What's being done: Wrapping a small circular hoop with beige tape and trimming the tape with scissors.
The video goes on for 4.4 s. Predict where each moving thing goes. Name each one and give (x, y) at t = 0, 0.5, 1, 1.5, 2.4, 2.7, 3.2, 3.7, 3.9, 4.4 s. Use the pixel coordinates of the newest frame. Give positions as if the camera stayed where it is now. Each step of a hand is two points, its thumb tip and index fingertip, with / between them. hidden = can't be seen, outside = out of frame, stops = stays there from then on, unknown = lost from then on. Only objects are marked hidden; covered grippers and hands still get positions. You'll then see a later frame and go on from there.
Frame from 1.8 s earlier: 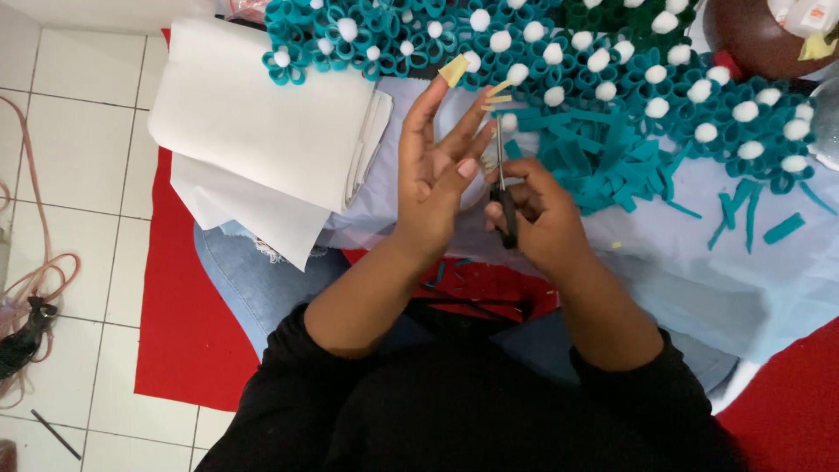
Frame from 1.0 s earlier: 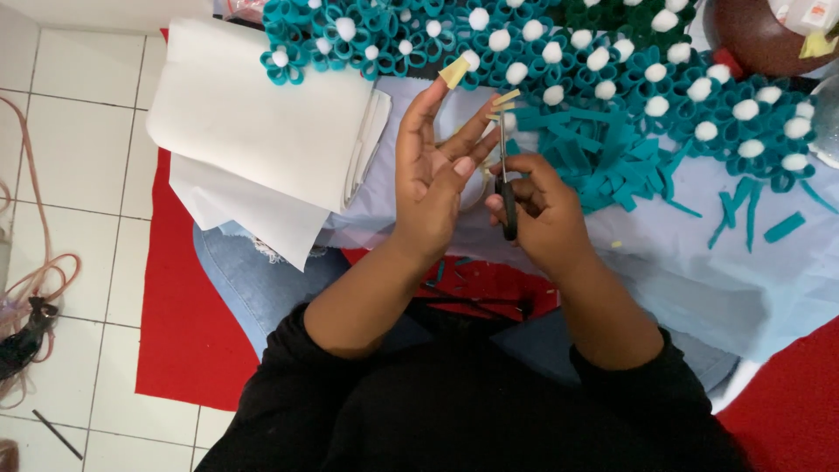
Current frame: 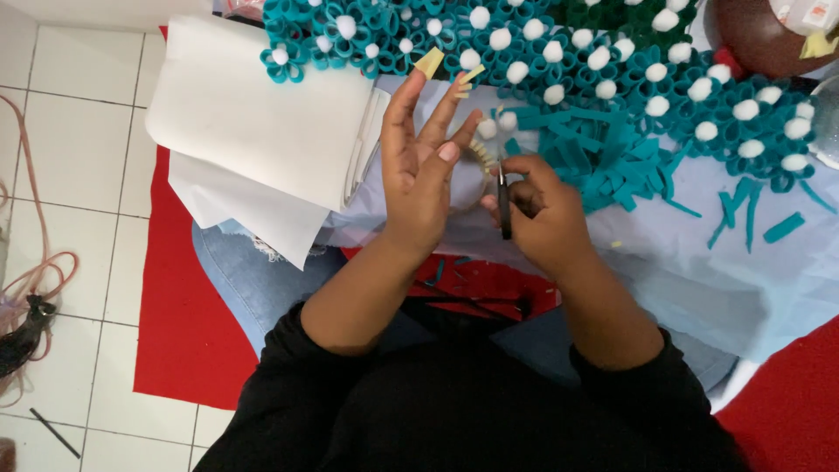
black-handled scissors: (502, 187) (490, 200) (492, 198) (518, 183) (517, 178) (515, 175) (487, 195) (484, 200) (490, 198) (503, 194)
piece of yellowish tape: (430, 62) (433, 62) (438, 66) (452, 77) (456, 80) (455, 79) (430, 66) (425, 65) (429, 68) (433, 66)
left hand: (454, 146)/(417, 80) (460, 151)/(422, 84) (461, 153)/(428, 83) (463, 153)/(433, 84) (468, 155)/(438, 86) (467, 155)/(437, 84) (460, 155)/(426, 89) (457, 154)/(422, 88) (454, 155)/(420, 86) (453, 146)/(422, 82)
right hand: (487, 206)/(499, 170) (478, 220)/(482, 190) (504, 209)/(478, 208) (504, 208)/(516, 159) (499, 203)/(510, 160) (497, 201)/(511, 158) (477, 224)/(485, 183) (473, 227)/(474, 196) (500, 215)/(476, 204) (519, 206)/(485, 198)

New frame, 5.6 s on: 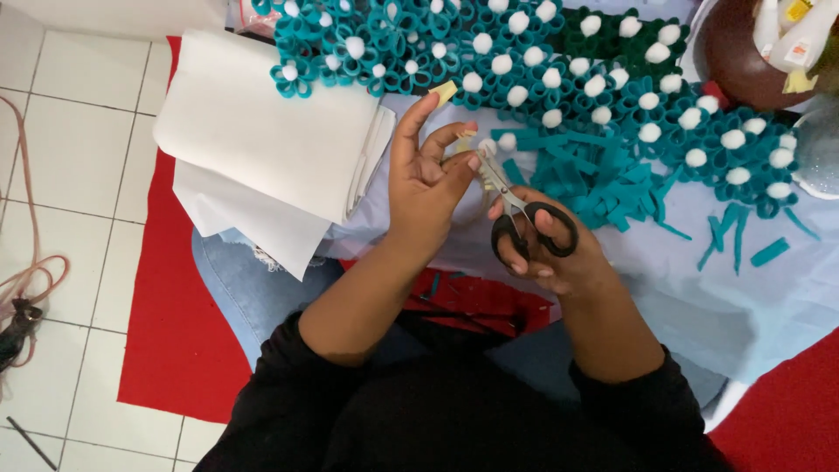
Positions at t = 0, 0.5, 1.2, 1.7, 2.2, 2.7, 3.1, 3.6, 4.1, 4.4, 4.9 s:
black-handled scissors: (511, 205) (564, 180) (565, 162) stops
piece of yellowish tape: (443, 92) (441, 92) (471, 99) (495, 111) (507, 121) (460, 99) (457, 99) (452, 93) (454, 94) (465, 99) (480, 111)
left hand: (473, 160)/(424, 94) (473, 156)/(426, 94) (502, 180)/(459, 99) (534, 203)/(500, 112) (535, 202)/(514, 129) (471, 155)/(459, 108) (474, 153)/(464, 110) (474, 147)/(466, 107) (477, 147)/(470, 110) (479, 150)/(477, 113) (479, 150)/(485, 116)
right hand: (546, 207)/(494, 210) (539, 200)/(569, 146) (588, 163)/(597, 160) (553, 193)/(525, 178) (549, 197)/(546, 200) (508, 190)/(506, 187) (507, 193)/(503, 190) (501, 184)/(500, 186) (503, 186)/(502, 183) (500, 189)/(506, 187) (519, 179)/(523, 171)

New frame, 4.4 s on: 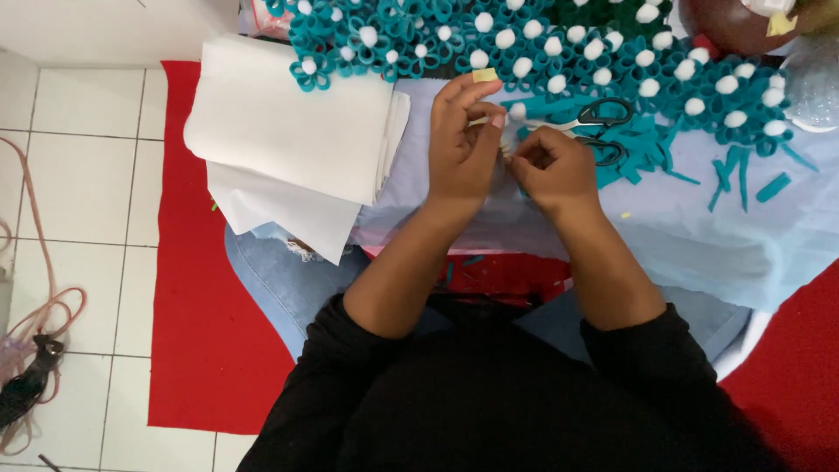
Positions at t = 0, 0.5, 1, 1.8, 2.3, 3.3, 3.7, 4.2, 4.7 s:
piece of yellowish tape: (484, 76) (501, 84) (523, 89) (486, 72) stops
left hand: (499, 124)/(497, 88) (502, 122)/(507, 88) (512, 125)/(522, 89) (505, 124)/(500, 86) (505, 124)/(501, 88) stops
right hand: (514, 165)/(520, 162) (533, 152)/(537, 144) (546, 142)/(538, 138) (521, 166)/(518, 162) (521, 167)/(520, 165) stops

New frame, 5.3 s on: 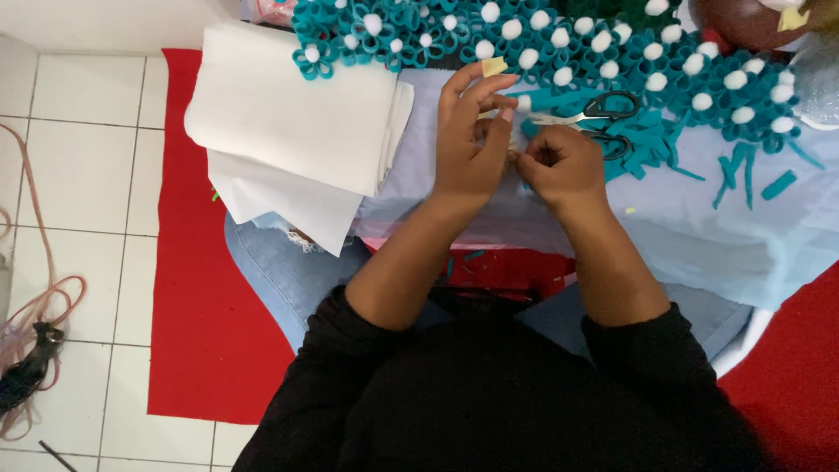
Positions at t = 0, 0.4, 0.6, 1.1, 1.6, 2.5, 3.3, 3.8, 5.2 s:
piece of yellowish tape: (493, 66) (503, 68) (523, 71) (528, 73) (495, 64) (498, 66) (500, 69) (499, 70) (534, 79)
left hand: (510, 117)/(511, 82) (509, 116)/(512, 83) (522, 120)/(526, 83) (530, 126)/(536, 89) (513, 115)/(511, 81) (514, 117)/(518, 83) (516, 120)/(520, 86) (516, 119)/(519, 88) (524, 126)/(538, 90)
right hand: (516, 161)/(531, 163) (540, 143)/(539, 141) (541, 148)/(541, 133) (540, 147)/(541, 143) (525, 162)/(525, 160) (529, 168)/(526, 165) (519, 170)/(527, 166) (520, 170)/(529, 171) (543, 143)/(538, 135)

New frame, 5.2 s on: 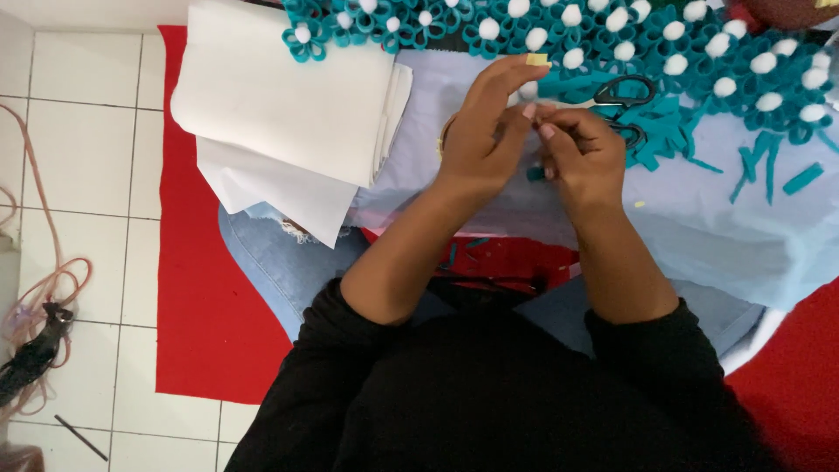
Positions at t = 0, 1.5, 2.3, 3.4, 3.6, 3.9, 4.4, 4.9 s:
piece of yellowish tape: (536, 60) (437, 37) (445, 47) (464, 36) (465, 34) (474, 33) stops
left hand: (525, 112)/(540, 73) (443, 117)/(465, 50) (444, 122)/(475, 58) (474, 105)/(496, 49) (476, 107)/(499, 49) (481, 106)/(506, 54) stops
right hand: (547, 130)/(542, 121) (547, 128)/(548, 130) (544, 136)/(544, 134) (535, 140)/(531, 139) (531, 141)/(531, 140) (529, 145)/(526, 143) stops

